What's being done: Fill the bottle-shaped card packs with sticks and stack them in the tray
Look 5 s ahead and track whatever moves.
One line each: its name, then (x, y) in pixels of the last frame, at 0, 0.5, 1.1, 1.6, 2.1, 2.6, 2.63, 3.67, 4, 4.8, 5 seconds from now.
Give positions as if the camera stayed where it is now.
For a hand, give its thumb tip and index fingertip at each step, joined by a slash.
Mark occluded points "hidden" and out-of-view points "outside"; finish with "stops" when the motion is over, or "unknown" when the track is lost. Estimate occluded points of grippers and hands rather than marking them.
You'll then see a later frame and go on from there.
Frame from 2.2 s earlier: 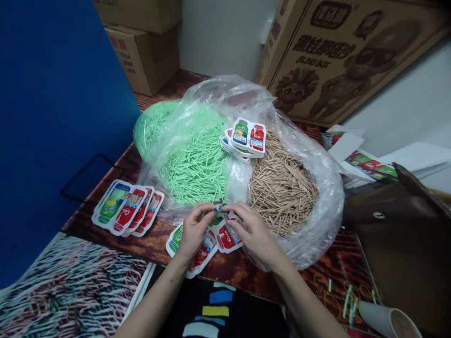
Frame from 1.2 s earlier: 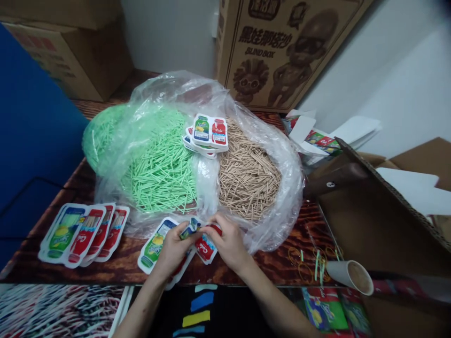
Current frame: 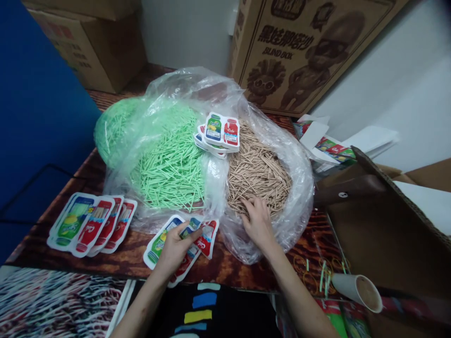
bottle-shaped card pack: (201, 235) (201, 237) (203, 236) (208, 233) (205, 235) (234, 229) (233, 229) (172, 227) (173, 226) (170, 228) (170, 229)
small bunch of brown sticks: hidden (248, 198) (257, 197) (259, 201) (272, 187) hidden hidden (216, 234) (217, 239) (248, 207) (247, 208)
left hand: (202, 230)/(195, 240) (204, 232)/(200, 237) (204, 232)/(200, 236) (211, 230)/(204, 234) (207, 231)/(203, 233) (231, 222)/(238, 220) (230, 223)/(235, 223) (177, 224)/(176, 220) (178, 224)/(177, 218) (175, 227)/(174, 222) (176, 226)/(175, 222)
right hand: (244, 213)/(240, 200) (235, 205)/(237, 205) (251, 190)/(254, 195) (254, 193)/(252, 191) (265, 184)/(263, 183) (222, 228)/(224, 237) (221, 229)/(223, 238) (214, 236)/(211, 229) (211, 237)/(205, 241) (243, 202)/(237, 197) (243, 205)/(237, 202)

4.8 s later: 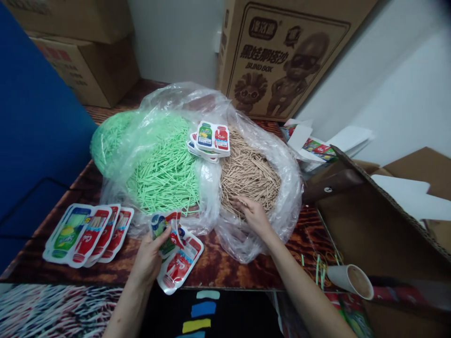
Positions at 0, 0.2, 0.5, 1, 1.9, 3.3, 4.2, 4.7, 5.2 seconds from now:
bottle-shaped card pack: (168, 231) (168, 232) (174, 231) (180, 235) (192, 235) (171, 235) (84, 222) (82, 254) hidden
stack of filled card packs: (89, 234) (89, 234) (89, 234) (89, 234) (89, 234) (89, 234) (97, 242) (88, 255) (52, 245)
small bunch of brown sticks: (241, 207) (240, 207) (230, 214) (213, 220) (204, 202) (178, 224) hidden hidden hidden
left hand: (172, 229)/(171, 225) (173, 228)/(172, 225) (179, 229)/(175, 227) (180, 233)/(178, 236) (190, 232)/(188, 238) (175, 229)/(177, 233) (84, 228)/(64, 218) (78, 256)/(79, 234) unknown
right hand: (236, 202)/(231, 198) (236, 204)/(230, 202) (224, 213)/(217, 213) (205, 219)/(198, 220) (210, 189)/(207, 192) (184, 228)/(186, 238) (85, 230)/(111, 211) (98, 243)/(88, 214) (73, 282)/(106, 191)

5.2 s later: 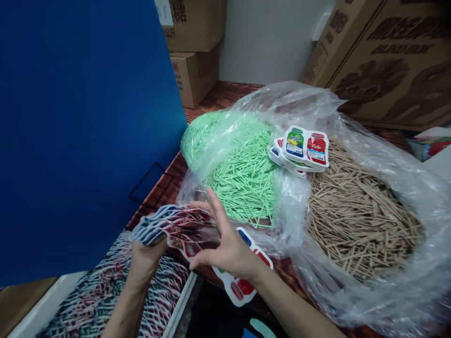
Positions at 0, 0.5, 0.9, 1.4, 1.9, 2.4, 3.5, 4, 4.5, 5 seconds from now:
stack of filled card packs: (176, 228) (185, 225) (183, 238) (180, 239) (180, 246) (179, 247) outside (111, 312) outside outside
right hand: (190, 269)/(210, 190) (195, 237)/(201, 203) (191, 250)/(197, 211) (189, 254)/(193, 217) (191, 255)/(185, 234) (186, 270)/(168, 223) outside (119, 304)/(121, 298) outside outside

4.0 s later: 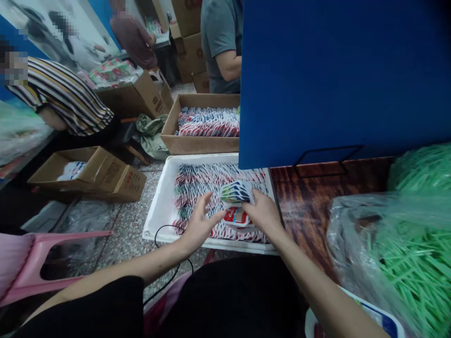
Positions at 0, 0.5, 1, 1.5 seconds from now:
stack of filled card packs: (237, 200) (217, 201) (196, 204) (172, 191)
left hand: (226, 209)/(216, 189) (225, 204)/(225, 201) (199, 207)/(198, 201) (172, 192)/(168, 190)
right hand: (245, 203)/(245, 202) (216, 216)/(218, 210) (192, 227)/(193, 223) (205, 257)/(197, 255)

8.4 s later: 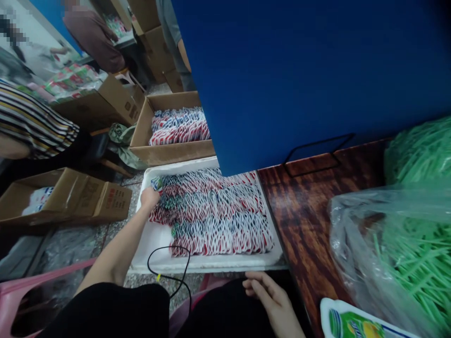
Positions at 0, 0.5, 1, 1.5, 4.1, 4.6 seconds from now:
bottle-shaped card pack: (363, 325) (363, 325) (363, 325) (363, 325) (363, 325) outside
right hand: (252, 279)/(247, 277) (254, 274)/(249, 274) (256, 274)/(251, 273) (260, 277)/(254, 275) outside outside

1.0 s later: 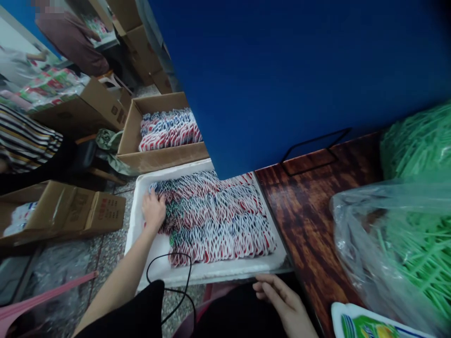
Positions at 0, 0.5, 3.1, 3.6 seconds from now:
bottle-shaped card pack: (373, 326) (373, 326) (373, 326) outside
left hand: (164, 200)/(154, 192) (170, 198)/(158, 190) (318, 328)/(309, 315) outside

